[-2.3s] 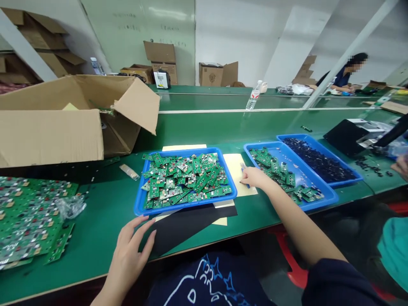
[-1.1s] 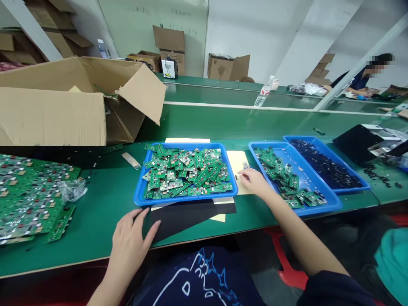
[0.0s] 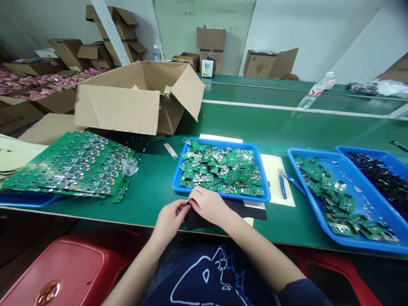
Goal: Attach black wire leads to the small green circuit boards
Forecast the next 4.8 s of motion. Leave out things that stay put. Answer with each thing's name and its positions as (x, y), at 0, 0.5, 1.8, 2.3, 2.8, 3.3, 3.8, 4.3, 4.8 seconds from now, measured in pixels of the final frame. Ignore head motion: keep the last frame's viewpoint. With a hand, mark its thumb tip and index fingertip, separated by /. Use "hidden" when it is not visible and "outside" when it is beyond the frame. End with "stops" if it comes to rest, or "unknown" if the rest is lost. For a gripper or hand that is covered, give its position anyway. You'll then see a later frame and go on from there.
black adhesive sheet with yellow backing: (215, 214) (211, 213) (238, 204) stops
thin black strip: (190, 202) (350, 180) (265, 155) (254, 160) (248, 163) (247, 164) (245, 163) (248, 160) (259, 163)
left hand: (190, 206)/(191, 206) (184, 207)/(186, 208) (233, 153)/(227, 151) (249, 165)/(248, 163) (245, 164)/(244, 169) (244, 167)/(247, 170) (246, 163)/(245, 172) (246, 158)/(243, 169) (251, 165)/(251, 175)
right hand: (190, 199)/(189, 204) (363, 178)/(366, 178) (260, 156)/(261, 155) (255, 162)/(250, 159) (248, 166)/(246, 149) (248, 166)/(246, 148) (246, 167)/(247, 148) (254, 161)/(249, 163) (272, 158)/(271, 152)

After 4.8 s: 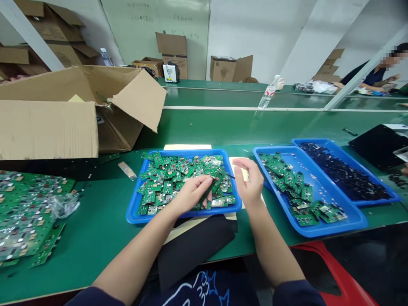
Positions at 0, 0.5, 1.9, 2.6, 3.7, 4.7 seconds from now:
black adhesive sheet with yellow backing: (194, 246) (194, 246) (194, 246) (194, 246) (194, 246) (214, 242)
thin black strip: (224, 176) (211, 167) (217, 165) (225, 207) (208, 182) (211, 184)
small green circuit board: (210, 183) (209, 174) (195, 176) (204, 174) (204, 175) (209, 169)
left hand: (216, 180)/(219, 190) (207, 177)/(214, 174) (199, 179)/(207, 175) (206, 180)/(208, 167) (207, 178)/(208, 168) (215, 266)/(221, 239)
right hand: (236, 169)/(234, 163) (219, 177)/(216, 174) (239, 162)/(235, 161) (210, 181)/(213, 192) (210, 173)/(208, 179) (211, 172)/(212, 171)

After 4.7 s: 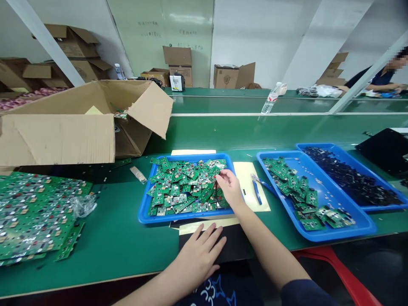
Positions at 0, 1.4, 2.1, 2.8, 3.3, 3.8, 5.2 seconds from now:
black adhesive sheet with yellow backing: (220, 242) (195, 224) stops
thin black strip: (216, 186) (201, 154) (223, 181) (218, 139) (229, 141) (220, 135) (217, 190)
small green circuit board: (215, 173) (190, 146) (200, 151) (204, 156) (214, 172) (207, 151) (200, 145)
left hand: (221, 267)/(227, 240) (197, 154)/(195, 138) (204, 159)/(208, 139) (208, 166)/(211, 132) (213, 180)/(228, 162) (200, 157)/(214, 139) (188, 146)/(206, 134)
right hand: (216, 175)/(218, 175) (211, 163)/(196, 158) (205, 159)/(208, 171) (221, 143)/(215, 141) (236, 135)/(228, 135) (229, 149)/(226, 150) (204, 157)/(207, 166)

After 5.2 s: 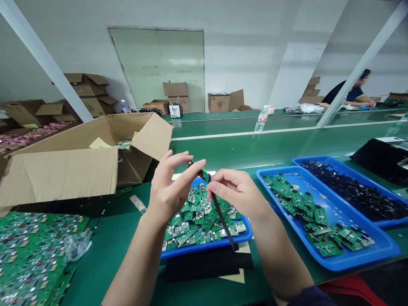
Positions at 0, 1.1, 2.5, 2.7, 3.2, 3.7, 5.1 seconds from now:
thin black strip: (222, 219) (213, 135) hidden hidden hidden (210, 157) (208, 155)
small green circuit board: (202, 173) (213, 176) hidden hidden hidden hidden hidden
left hand: (191, 174)/(207, 164) (216, 191)/(222, 172) (230, 192)/(232, 174) (229, 188)/(230, 170) (224, 179)/(219, 171) (227, 183)/(225, 178) (227, 192)/(226, 184)
right hand: (207, 186)/(210, 194) (219, 170)/(233, 136) (274, 166)/(281, 160) (252, 158)/(259, 146) (210, 169)/(214, 151) (212, 167)/(214, 147) (209, 167)/(212, 146)

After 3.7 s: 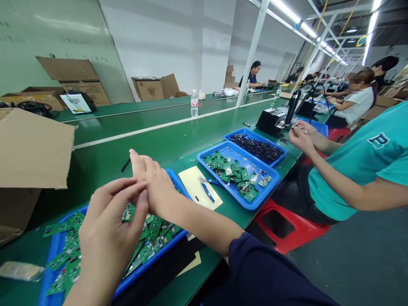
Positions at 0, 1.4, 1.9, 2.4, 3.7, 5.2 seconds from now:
thin black strip: (126, 165) (119, 164) (138, 141) (249, 167) (248, 169) (115, 168)
small green circuit board: hidden hidden hidden hidden (175, 199) (101, 211)
left hand: (146, 193)/(146, 187) (151, 203)/(149, 194) (144, 225)/(153, 223) (143, 223)/(151, 214) (176, 206)/(179, 196) (124, 207)/(127, 212)
right hand: (132, 178)/(130, 151) (124, 179)/(124, 151) (136, 169)/(141, 130) (242, 186)/(254, 165) (253, 170)/(257, 166) (143, 182)/(114, 169)

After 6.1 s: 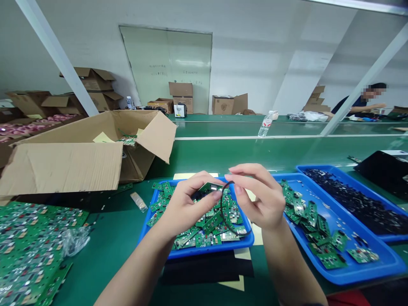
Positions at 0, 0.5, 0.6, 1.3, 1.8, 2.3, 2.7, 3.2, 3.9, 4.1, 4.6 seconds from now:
thin black strip: (222, 204) (203, 218) (209, 207) (229, 184) (233, 210) (237, 214) (235, 214) (226, 191) (227, 189) (231, 155) (249, 163)
small green circuit board: (207, 190) (210, 196) (206, 187) (206, 181) (215, 187) (214, 195) (216, 190) (211, 190) (221, 194) (212, 176) (214, 179)
left hand: (224, 194)/(228, 188) (226, 199)/(223, 202) (221, 187)/(219, 192) (210, 174)/(216, 187) (218, 182)/(230, 185) (220, 185)/(229, 196) (221, 185)/(227, 197) (215, 178)/(219, 193) (228, 196)/(219, 219) (211, 179)/(218, 187) (219, 186)/(224, 169)
right hand: (237, 187)/(223, 180) (240, 172)/(241, 149) (239, 173)/(231, 165) (245, 174)/(243, 173) (224, 187)/(222, 194) (226, 186)/(226, 196) (223, 186)/(226, 193) (230, 182)/(225, 183) (232, 179)/(219, 177) (244, 172)/(252, 144) (230, 180)/(222, 179)

